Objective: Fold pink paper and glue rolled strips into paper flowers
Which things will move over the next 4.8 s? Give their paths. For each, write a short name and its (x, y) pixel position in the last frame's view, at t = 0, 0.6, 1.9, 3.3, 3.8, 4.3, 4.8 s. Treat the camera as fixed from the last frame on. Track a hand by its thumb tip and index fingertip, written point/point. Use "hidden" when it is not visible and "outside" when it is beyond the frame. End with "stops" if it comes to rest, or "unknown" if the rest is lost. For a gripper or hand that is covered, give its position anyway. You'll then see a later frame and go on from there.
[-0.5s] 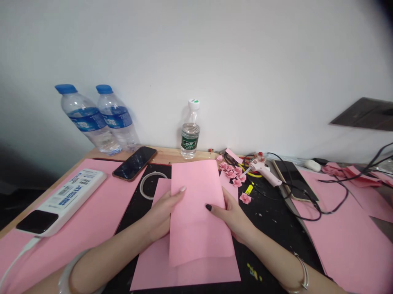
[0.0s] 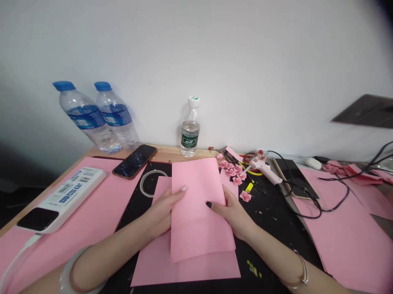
left hand: (190, 187)/(196, 182) (190, 188)/(195, 182) (189, 187)/(193, 182) (176, 176)/(178, 176) (177, 177)/(180, 174) (177, 176)/(180, 175) (176, 178)/(176, 184)
right hand: (209, 202)/(208, 184) (209, 202)/(207, 185) (209, 203)/(206, 185) (209, 204)/(217, 171) stops

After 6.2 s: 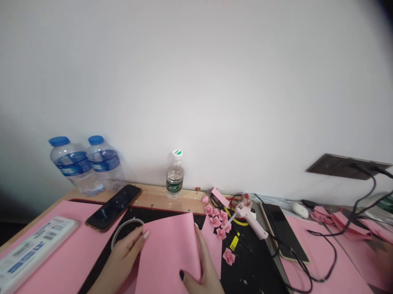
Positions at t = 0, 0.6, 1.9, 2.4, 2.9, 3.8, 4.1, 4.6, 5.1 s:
pink paper sheet with center crease: (168, 263) (176, 274) (174, 282) (176, 282) (177, 279) (177, 280) stops
right hand: (183, 276)/(193, 227) (190, 260)/(205, 223) (195, 270)/(189, 247) (195, 269)/(186, 246) outside/(196, 266) (191, 257)/(195, 229) outside/(194, 271) outside/(202, 292) (204, 263)/(207, 274)

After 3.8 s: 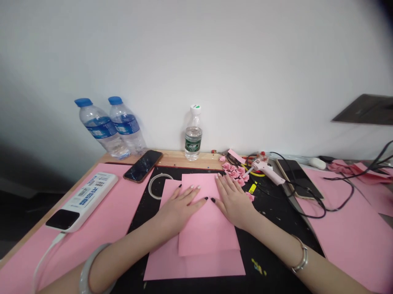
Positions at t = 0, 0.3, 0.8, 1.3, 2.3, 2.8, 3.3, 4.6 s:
pink paper sheet with center crease: (206, 213) (206, 214) (206, 213) (205, 212) (205, 204) (205, 203) (205, 201) (198, 201)
left hand: (183, 208)/(205, 200) (182, 208)/(205, 200) (182, 207)/(204, 200) (185, 205)/(202, 196) (189, 193)/(193, 181) (197, 201)/(201, 192) (201, 206)/(205, 193) (166, 180)/(158, 156)
right hand: (215, 198)/(216, 180) (220, 236)/(220, 205) (236, 224)/(229, 217) (228, 201)/(231, 207) (227, 196)/(229, 193) (223, 202)/(218, 195) (197, 196)/(204, 205) (233, 191)/(240, 183)

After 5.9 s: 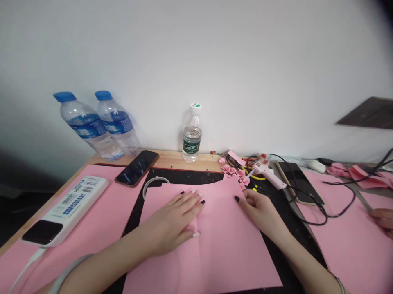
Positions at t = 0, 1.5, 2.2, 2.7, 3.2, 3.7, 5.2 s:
left hand: (196, 231)/(206, 205) (189, 211)/(199, 197) (197, 222)/(202, 197) unknown
right hand: (236, 198)/(239, 205) (223, 235)/(204, 223) (222, 242)/(202, 227) (223, 244)/(202, 226) (224, 245)/(202, 225) (228, 246)/(202, 227) (229, 251)/(201, 230)

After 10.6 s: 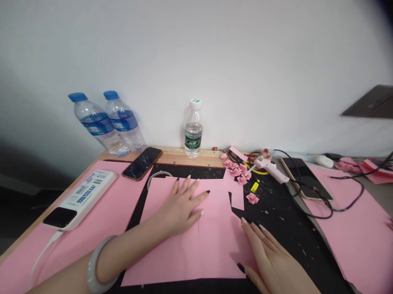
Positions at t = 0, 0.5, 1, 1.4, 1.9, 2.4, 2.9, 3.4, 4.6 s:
left hand: (200, 210)/(208, 193) (204, 200)/(203, 182) (204, 201)/(201, 181) (204, 201)/(201, 181) (200, 196)/(198, 177) (174, 180)/(168, 169) (173, 179)/(165, 163) (172, 174)/(170, 155) (198, 222)/(205, 206)
right hand: (247, 256)/(242, 223) (252, 261)/(248, 230) (245, 255)/(245, 228) (235, 223)/(241, 220) (223, 202)/(234, 214) (229, 202)/(241, 211) (214, 202)/(208, 185) (211, 209)/(204, 189) (212, 205)/(205, 185)

